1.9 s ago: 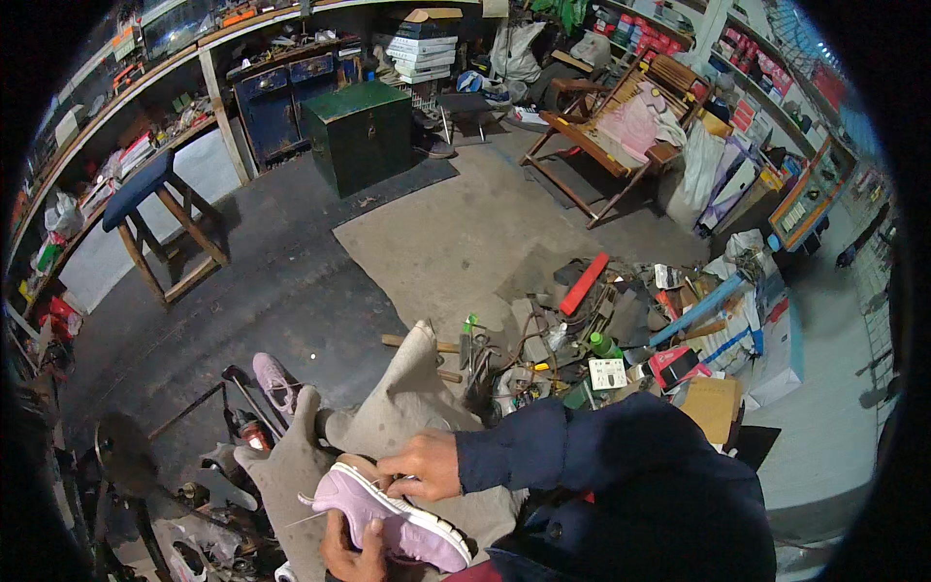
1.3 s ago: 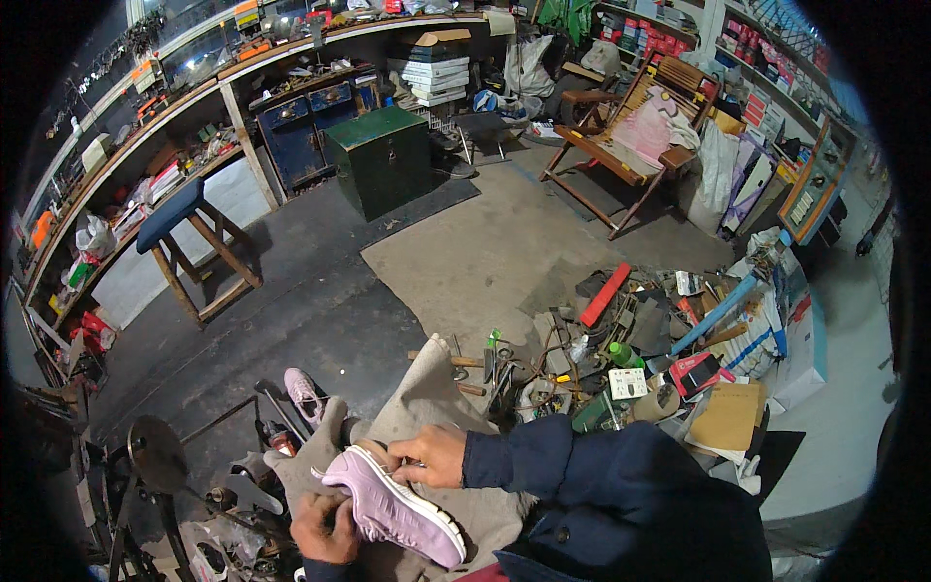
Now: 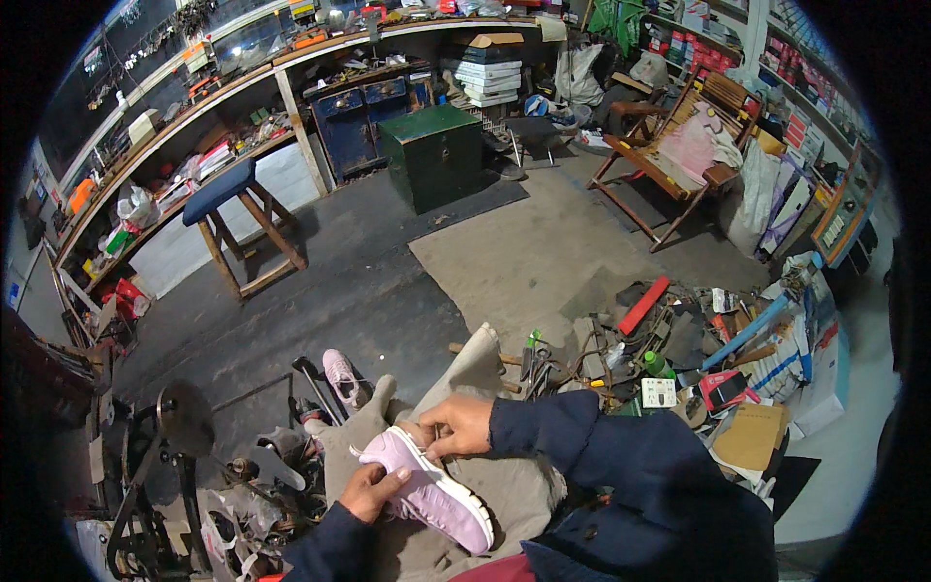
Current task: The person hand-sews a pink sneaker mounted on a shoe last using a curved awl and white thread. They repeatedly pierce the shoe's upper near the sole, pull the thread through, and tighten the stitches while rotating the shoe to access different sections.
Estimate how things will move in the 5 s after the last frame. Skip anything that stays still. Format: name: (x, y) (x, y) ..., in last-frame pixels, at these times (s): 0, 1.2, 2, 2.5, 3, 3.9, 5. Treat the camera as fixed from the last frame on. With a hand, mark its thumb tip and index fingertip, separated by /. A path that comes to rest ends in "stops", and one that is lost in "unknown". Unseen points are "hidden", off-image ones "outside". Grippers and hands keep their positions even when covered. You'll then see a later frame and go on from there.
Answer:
curved sewing awl: (439, 432) (447, 443) (458, 457) (467, 465) (473, 472) (516, 416) (457, 450)
white thread: hidden (350, 492) (347, 494) (453, 464) (459, 468) (464, 445) (440, 456)
left hand: (402, 471)/(401, 479) (413, 472)/(409, 483) (410, 475)/(408, 482) (419, 478)/(412, 489) (422, 480)/(413, 488) (415, 479)/(411, 473) (295, 490)/(311, 506)
right hand: (430, 459)/(432, 446) (437, 470)/(451, 429) (468, 463)/(460, 451) (469, 477)/(453, 456) (473, 476)/(455, 466) (513, 417)/(506, 435) (441, 470)/(451, 446)

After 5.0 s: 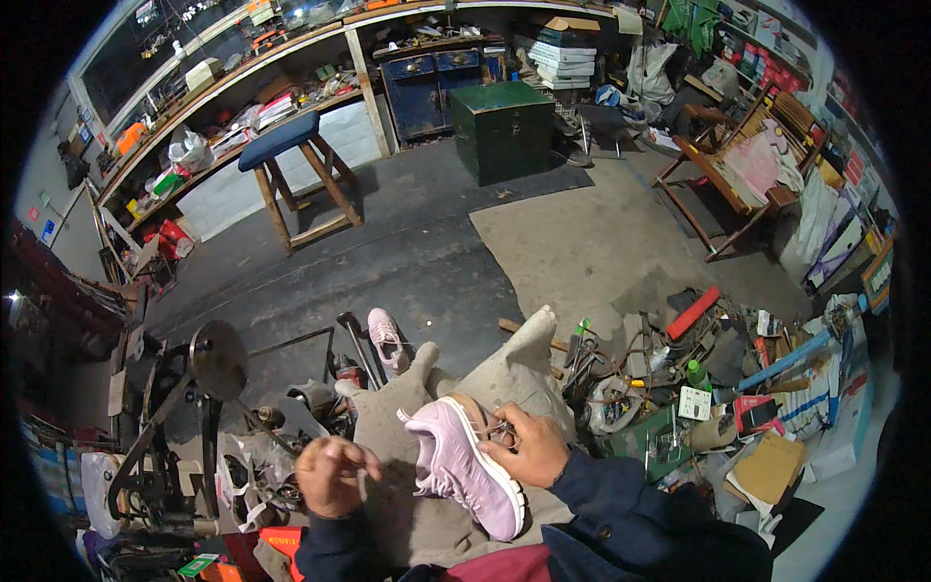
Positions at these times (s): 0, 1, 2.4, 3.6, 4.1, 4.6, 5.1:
curved sewing awl: (502, 428) (545, 453) (517, 413) (507, 425) (572, 425) (506, 424) (513, 429)
white thread: (486, 431) (515, 410) (481, 426) (479, 418) (512, 427) (479, 415) (483, 412)
left hand: (329, 448)/(342, 466) (448, 431)/(441, 427) (442, 428)/(443, 415) stops
right hand: (483, 446)/(496, 422) (524, 467)/(526, 463) (506, 428)/(495, 433) (503, 431)/(504, 421) (570, 387)/(551, 382) (501, 432)/(502, 422) (506, 434)/(505, 423)

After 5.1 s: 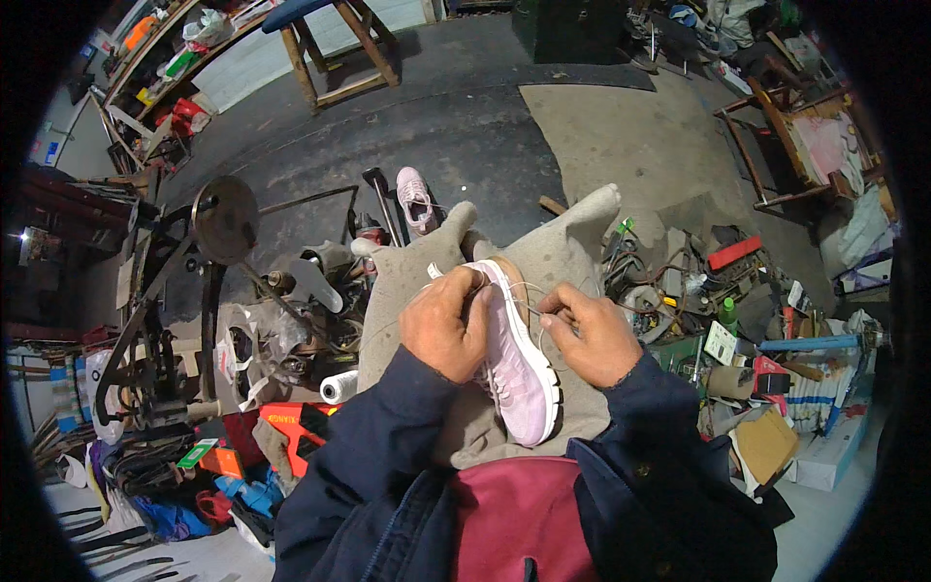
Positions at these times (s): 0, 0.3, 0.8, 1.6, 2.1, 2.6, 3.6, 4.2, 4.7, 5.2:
pink sneaker: (511, 352) (511, 351) (509, 352) (506, 351) (495, 350) (492, 355) (498, 352) (495, 352) (490, 354) (498, 352)
curved sewing awl: (557, 316) (554, 301) (738, 281) (563, 292) (570, 293) (564, 294) (543, 360) (538, 356) (536, 337) (544, 336)
white thread: (524, 290) (524, 286) (563, 287) (484, 293) (402, 317) (373, 355) (536, 312) stops
left hand: (483, 293)/(477, 286) (483, 292)/(475, 288) (483, 292)/(475, 286) (467, 290)/(470, 286) (291, 283)/(315, 271) (251, 339)/(265, 332) (465, 350)/(455, 320) (493, 356)/(487, 322) (490, 355)/(479, 325) (492, 363)/(483, 350)
right hand: (548, 320)/(549, 306) (545, 307)/(548, 297) (769, 245)/(752, 224) (550, 283)/(530, 305) (554, 287)/(551, 316) (546, 291)/(549, 320) (548, 369)/(532, 336) (550, 368)/(527, 333) (541, 343)/(514, 329) (541, 342)/(523, 339)

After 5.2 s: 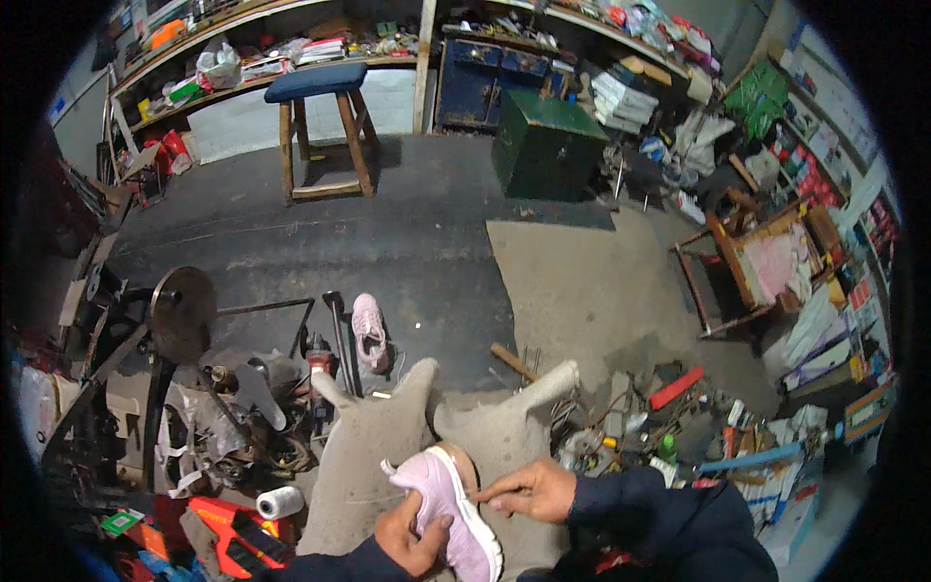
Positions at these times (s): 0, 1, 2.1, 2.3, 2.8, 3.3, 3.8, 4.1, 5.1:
pink sneaker: (449, 511) (445, 504) (449, 499) (443, 500) (444, 495) (448, 496) (444, 491) (446, 495) (454, 498)
curved sewing awl: (495, 499) (501, 494) (493, 476) (491, 475) (490, 472) (490, 476) (487, 465) stops
white thread: (487, 474) (487, 474) (375, 498) (378, 495) (387, 487) hidden hidden hidden (357, 489)
left hand: (445, 521)/(435, 507) (441, 512)/(425, 492) (408, 514)/(409, 492) (390, 498)/(393, 473) (376, 480)/(369, 484) (398, 477)/(406, 465) (432, 472)/(430, 469) (438, 490)/(428, 481) (447, 501)/(437, 497)
right hand: (492, 505)/(474, 500) (484, 505)/(471, 496) (475, 483)/(476, 469) (467, 488)/(469, 473) (471, 482)/(472, 468) (470, 485)/(472, 470) (467, 483)/(470, 466) (471, 486)/(473, 471) (465, 494)/(497, 455)

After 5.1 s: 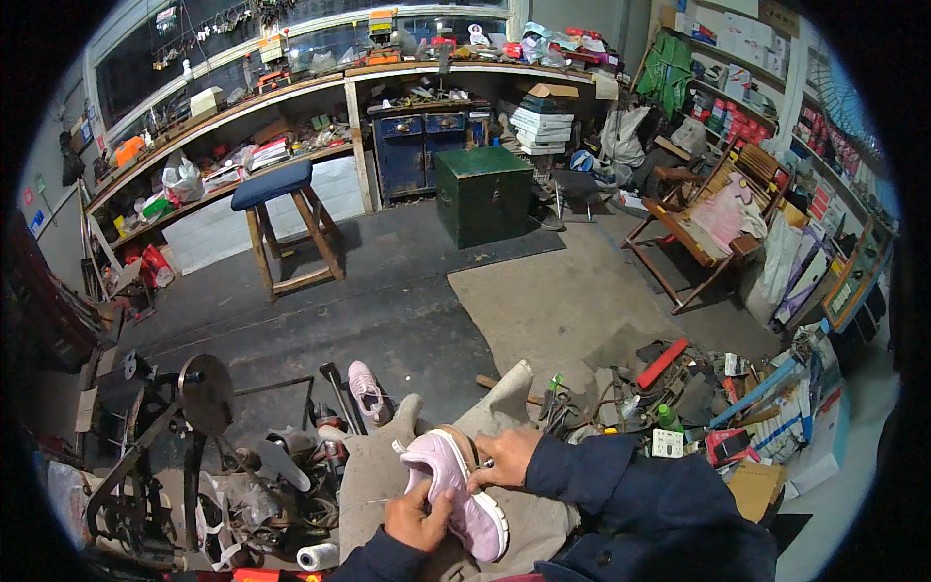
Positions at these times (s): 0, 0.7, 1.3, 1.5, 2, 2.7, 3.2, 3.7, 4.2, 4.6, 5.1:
curved sewing awl: (486, 463) (511, 470) (521, 458) (507, 467) (518, 486) (486, 467) (488, 470) (490, 464) (617, 400) (512, 453) (500, 460)
white thread: (375, 502) (487, 469) (483, 466) (477, 482) (491, 486) (382, 483) (384, 484) (460, 468) (527, 431) (454, 460) (390, 487)
left hand: (450, 493)/(443, 495) (444, 496)/(438, 491) (444, 491)/(436, 479) (442, 495)/(429, 479) (454, 483)/(432, 485) (362, 466)/(378, 481) (333, 455)/(341, 477) (445, 488)/(450, 474) (439, 473)/(437, 465) (442, 471)/(437, 465) (347, 444)/(365, 435)
right hand: (468, 488)/(489, 452) (510, 483)/(496, 459) (496, 468)/(508, 472) (482, 477)/(494, 480) (522, 485)/(526, 508) (461, 500)/(484, 473) (465, 494)/(487, 468) (493, 473)/(483, 463) (620, 380)/(609, 387) (496, 461)/(495, 434) (488, 465)/(484, 482)

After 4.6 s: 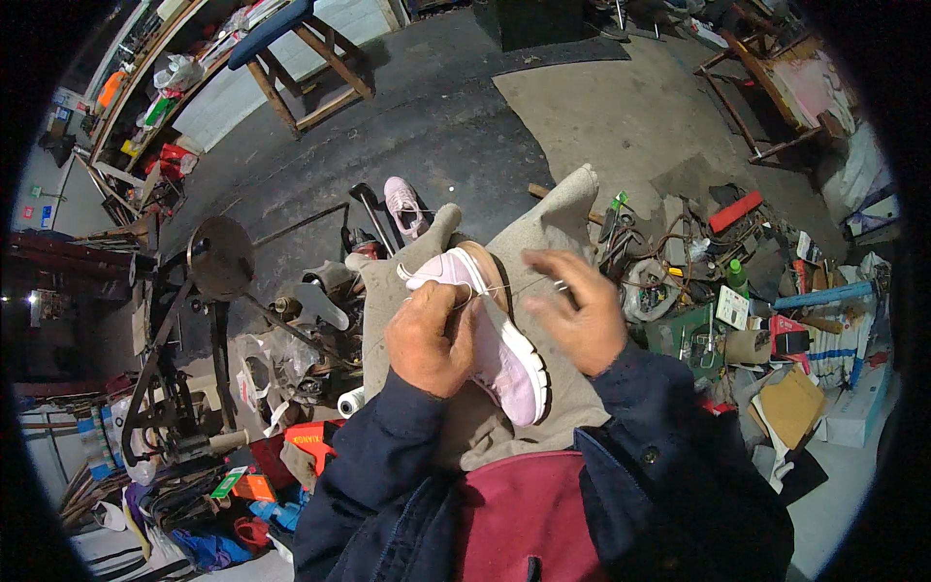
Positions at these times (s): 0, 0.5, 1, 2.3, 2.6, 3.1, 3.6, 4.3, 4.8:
pink sneaker: (490, 335) (479, 334) stops
curved sewing awl: (561, 288) (544, 298) (522, 334) (614, 253) (535, 353) (525, 347) (522, 338) (520, 347) (523, 327)
white thread: (492, 290) (414, 327) (367, 327) (553, 282) (536, 301) stops
left hand: (472, 308)/(464, 300) (348, 282)/(374, 267) (234, 310)/(252, 293) (480, 356)/(460, 310) (483, 344)/(471, 320) (480, 349)/(470, 327) (480, 356)/(465, 318) (474, 363)/(469, 337) (479, 358)/(473, 335)
right hand: (541, 297)/(542, 260) (528, 305)/(523, 326) (498, 338)/(510, 339) (605, 263)/(600, 242) (547, 360)/(524, 329) (537, 357)/(509, 327) (532, 342)/(500, 325) (521, 353)/(499, 336) (509, 339)/(507, 334)

